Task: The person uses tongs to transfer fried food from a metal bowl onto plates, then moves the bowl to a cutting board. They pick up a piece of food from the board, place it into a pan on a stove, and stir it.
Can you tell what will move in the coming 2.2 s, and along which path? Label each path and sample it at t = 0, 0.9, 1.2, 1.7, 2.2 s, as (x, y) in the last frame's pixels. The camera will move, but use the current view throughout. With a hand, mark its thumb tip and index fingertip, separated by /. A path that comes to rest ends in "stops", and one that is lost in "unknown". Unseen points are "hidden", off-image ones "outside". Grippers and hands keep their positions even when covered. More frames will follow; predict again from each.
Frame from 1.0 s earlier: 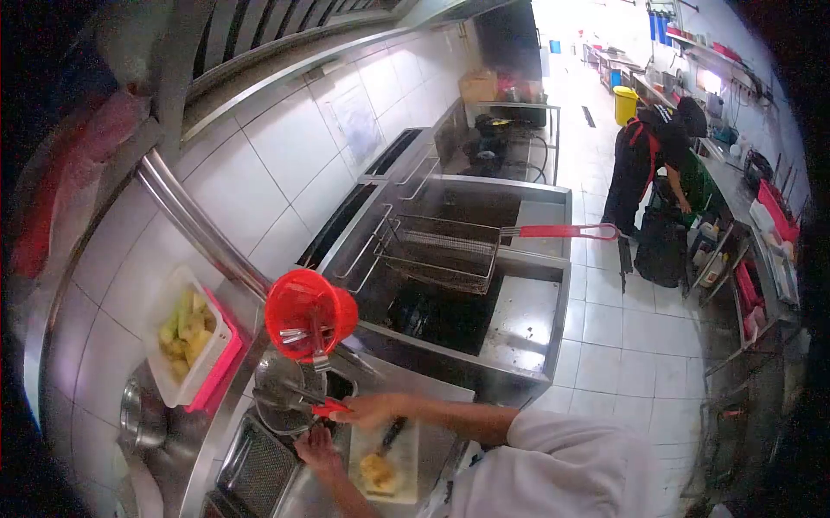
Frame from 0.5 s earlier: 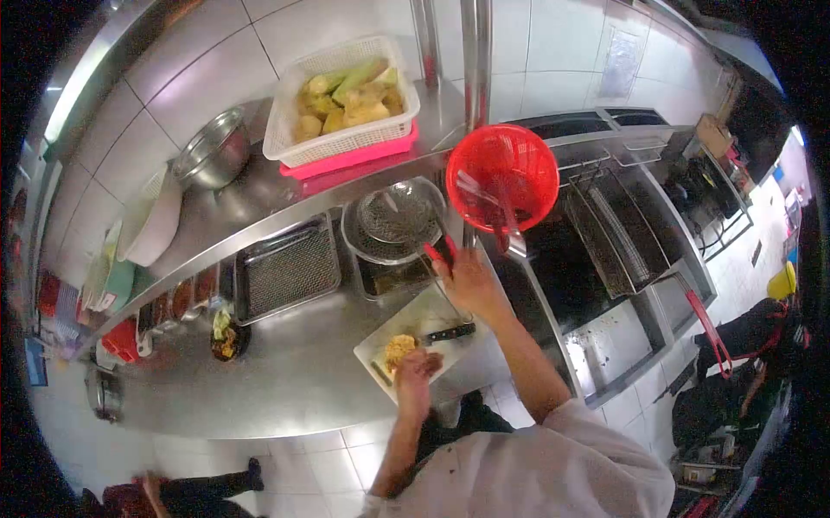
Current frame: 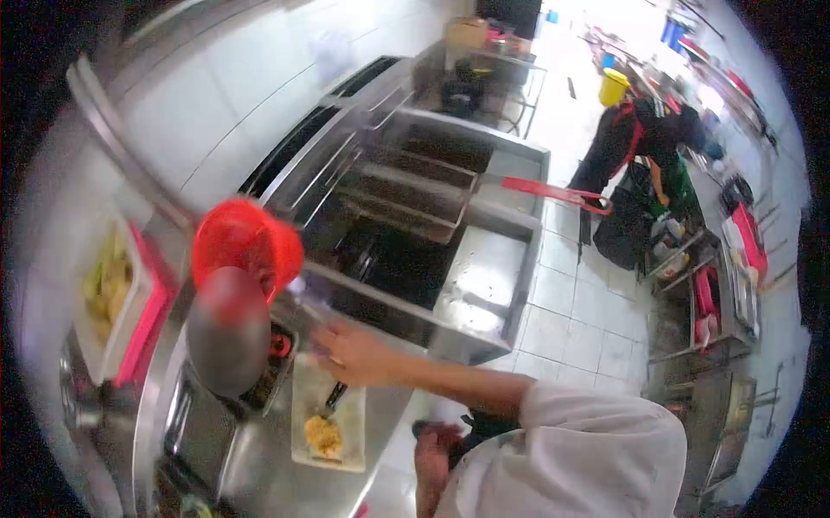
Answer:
left hand: (433, 433)/(444, 427) (602, 211)/(607, 223) (585, 141)/(590, 149) (533, 77)/(533, 81) (504, 66)/(506, 69)
right hand: (321, 357)/(322, 341) (586, 160)/(583, 164) (595, 152)/(594, 155) (534, 73)/(534, 75) (505, 64)/(507, 67)

